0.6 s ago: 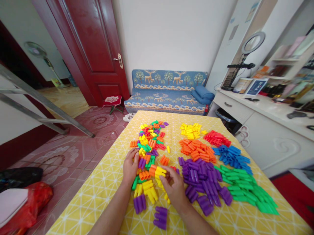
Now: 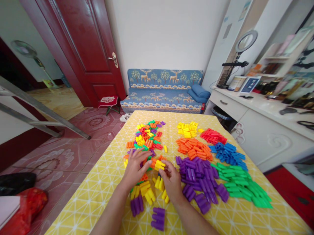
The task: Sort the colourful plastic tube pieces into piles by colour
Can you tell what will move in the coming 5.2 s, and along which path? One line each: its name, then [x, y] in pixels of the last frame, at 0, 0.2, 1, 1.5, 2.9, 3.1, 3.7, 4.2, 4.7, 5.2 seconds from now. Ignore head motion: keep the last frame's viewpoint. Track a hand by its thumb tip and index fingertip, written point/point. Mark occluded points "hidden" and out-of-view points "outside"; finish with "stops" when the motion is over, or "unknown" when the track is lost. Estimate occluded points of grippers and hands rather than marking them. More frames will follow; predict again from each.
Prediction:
yellow tube piece: [160, 165] [161, 164] [163, 163] [188, 125] hidden hidden hidden hidden hidden hidden
red tube piece: hidden hidden hidden [157, 139] [158, 145] [160, 146] [156, 155] [207, 131] [214, 134] hidden
left hand: [150, 161]/[152, 155] [157, 165]/[158, 157] [153, 160]/[149, 150] [152, 160]/[149, 150] [151, 159]/[149, 150] [151, 159]/[149, 150] [150, 158]/[149, 150] stops
right hand: [161, 169]/[161, 162] [162, 168]/[162, 161] [164, 168]/[166, 160] [188, 126]/[188, 122] [161, 148]/[160, 147] [162, 149]/[161, 147] [158, 156]/[159, 154] [207, 134]/[209, 133] [219, 138]/[215, 134] [205, 134]/[202, 132]

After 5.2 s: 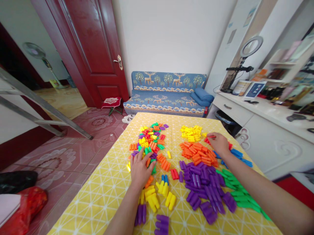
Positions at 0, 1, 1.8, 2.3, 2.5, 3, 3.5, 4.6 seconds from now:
orange tube piece: [166, 166] [165, 162] [205, 151] hidden hidden hidden hidden hidden
single yellow tube: [169, 155] [169, 155] [169, 155] [169, 155] [169, 155] [169, 155] [169, 155] [160, 153]
red double tube piece: [175, 174] [175, 174] [175, 174] [175, 174] [173, 174] [169, 174] [165, 175] hidden
blue tube piece: [165, 179] [165, 179] [165, 179] [165, 179] [164, 179] [161, 179] [158, 179] [158, 179]
right hand: [210, 139]/[207, 137] [165, 165]/[162, 156] [202, 150]/[207, 146] [176, 156]/[177, 146] [160, 171]/[161, 157] [160, 172]/[162, 161] [169, 166]/[171, 156] [162, 166]/[159, 159]

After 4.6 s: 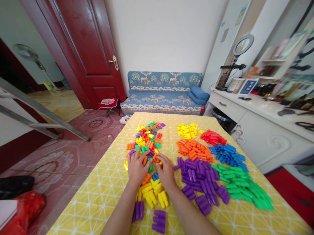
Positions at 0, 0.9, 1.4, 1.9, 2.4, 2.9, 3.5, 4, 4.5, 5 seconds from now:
right hand: [159, 164]/[155, 157] [159, 164]/[155, 158] [159, 164]/[155, 159] [159, 164]/[155, 159] [159, 164]/[155, 159] [159, 164]/[155, 159] [159, 164]/[155, 159] [159, 164]/[155, 159] [159, 164]/[155, 159] [158, 156]/[153, 149]

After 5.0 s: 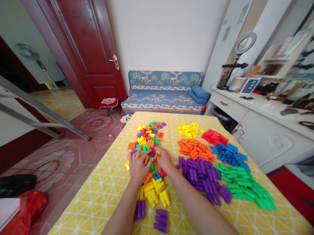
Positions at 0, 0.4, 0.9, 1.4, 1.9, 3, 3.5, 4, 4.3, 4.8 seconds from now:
single yellow tube: [158, 153] [159, 153] [176, 132] stops
green tube piece: [158, 142] [158, 142] [158, 142] [158, 142] [158, 142] [257, 181] hidden hidden hidden hidden
red double tube piece: [162, 172] [162, 172] [162, 172] [162, 172] [162, 172] [162, 172] [162, 172] [162, 172] [162, 175] [163, 181]
right hand: [159, 155]/[154, 148] [161, 155]/[156, 153] [179, 134]/[175, 134] [175, 135]/[174, 135] [160, 146]/[155, 141] [253, 182]/[258, 177] [255, 182]/[253, 178] [167, 170]/[160, 165] [162, 167]/[157, 162] [162, 173]/[159, 168]

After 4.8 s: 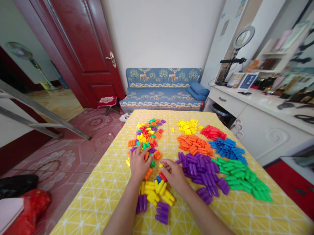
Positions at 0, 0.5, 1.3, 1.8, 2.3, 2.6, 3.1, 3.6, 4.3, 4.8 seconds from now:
yellow tube piece: [160, 187] [160, 185] [158, 168] [156, 170] [157, 170] [156, 169] [159, 167] [185, 130] [189, 123] hidden
red double tube piece: [163, 176] [161, 171] [164, 160] stops
left hand: [152, 155]/[150, 148] [151, 155]/[150, 148] [151, 154]/[150, 148] [152, 155]/[152, 148] [151, 149]/[153, 148] [154, 147]/[153, 146] [156, 154]/[153, 147] stops
right hand: [162, 169]/[159, 164] [160, 189]/[155, 178] [161, 171]/[156, 163] [159, 172]/[154, 166] [163, 172]/[156, 166] [161, 174]/[156, 166] [161, 172]/[158, 168] [183, 132]/[181, 130] [188, 124]/[187, 123] [168, 181]/[163, 173]

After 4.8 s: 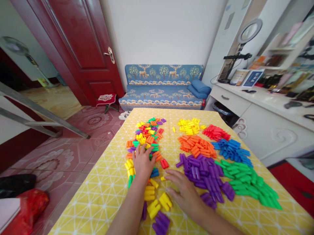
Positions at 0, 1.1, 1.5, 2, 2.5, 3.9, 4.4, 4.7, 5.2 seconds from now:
red double tube piece: [164, 163] [167, 164] [168, 164] [168, 160] [172, 164] [229, 131] hidden hidden hidden
left hand: [154, 155]/[153, 148] [160, 159]/[166, 156] [159, 164]/[169, 164] [164, 160]/[167, 159] [158, 160]/[159, 154] [157, 161]/[156, 156] stops
right hand: [169, 186]/[164, 177] [159, 177]/[157, 185] [170, 167]/[167, 166] [173, 165]/[172, 159] [169, 165]/[169, 160] [229, 132]/[226, 129] [170, 170]/[166, 166] [165, 175]/[161, 170] [161, 180]/[155, 171]

